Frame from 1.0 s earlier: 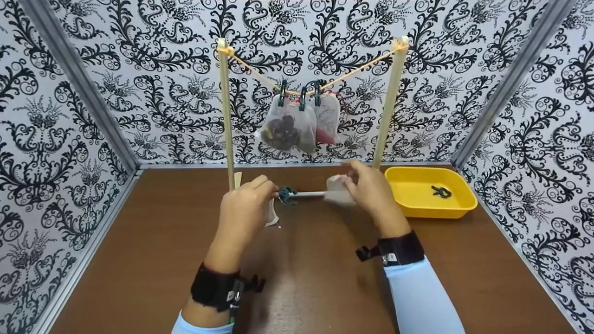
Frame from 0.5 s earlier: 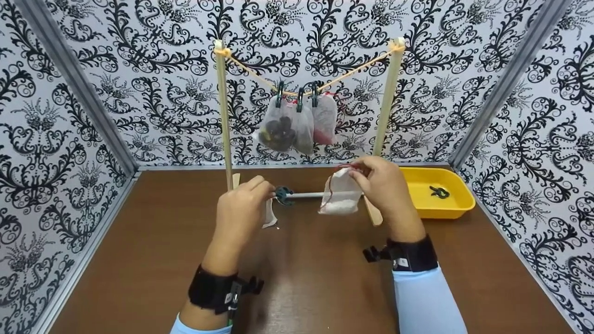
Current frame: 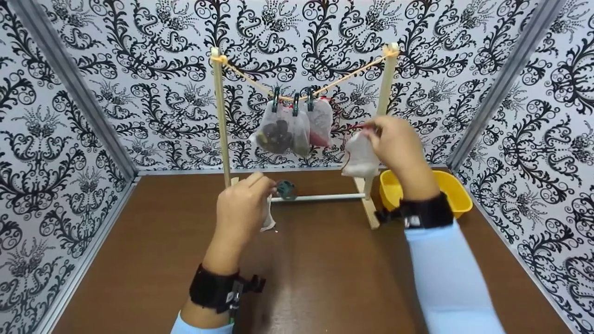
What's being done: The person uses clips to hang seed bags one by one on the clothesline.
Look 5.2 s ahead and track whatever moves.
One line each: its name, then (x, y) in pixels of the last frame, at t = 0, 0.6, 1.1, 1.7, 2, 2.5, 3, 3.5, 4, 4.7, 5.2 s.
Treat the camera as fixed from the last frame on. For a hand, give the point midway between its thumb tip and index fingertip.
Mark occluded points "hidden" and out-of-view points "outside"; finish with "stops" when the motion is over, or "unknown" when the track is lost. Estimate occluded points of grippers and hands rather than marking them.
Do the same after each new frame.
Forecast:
white seed bag with red drawstring: (359, 156) (349, 107) (344, 108) (342, 120) stops
dark green clip: (285, 190) (316, 82) (331, 84) (330, 95) stops
dark green clip: hidden hidden hidden hidden hidden hidden hidden (425, 198) (422, 190) (333, 191) (269, 210)
left hand: (272, 185) (307, 81) (316, 77) (327, 117) (304, 190) (297, 250) (299, 261) (299, 261) (299, 261) (274, 208) (272, 211)
right hand: (365, 134) (359, 84) (351, 83) (349, 96) (349, 102) (411, 122) (436, 198) (436, 207) (427, 197) (337, 185) (275, 206)

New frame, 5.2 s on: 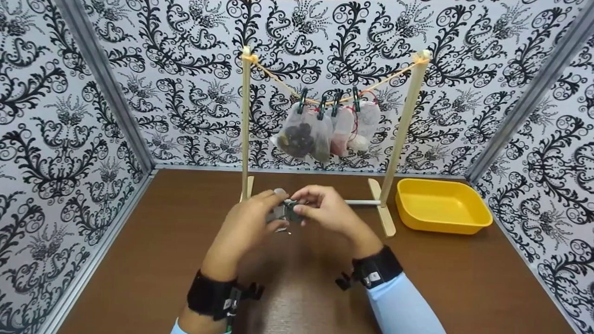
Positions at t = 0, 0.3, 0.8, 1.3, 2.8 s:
mesh bag of dark seeds: (277, 213) (277, 213) (277, 213) (321, 238) hidden
dark green clip: (291, 212) (291, 212) (276, 201) (277, 206) hidden
left hand: (290, 212) (285, 214) (269, 205) (270, 208) unknown
right hand: (293, 208) (295, 207) (282, 243) (325, 236) unknown

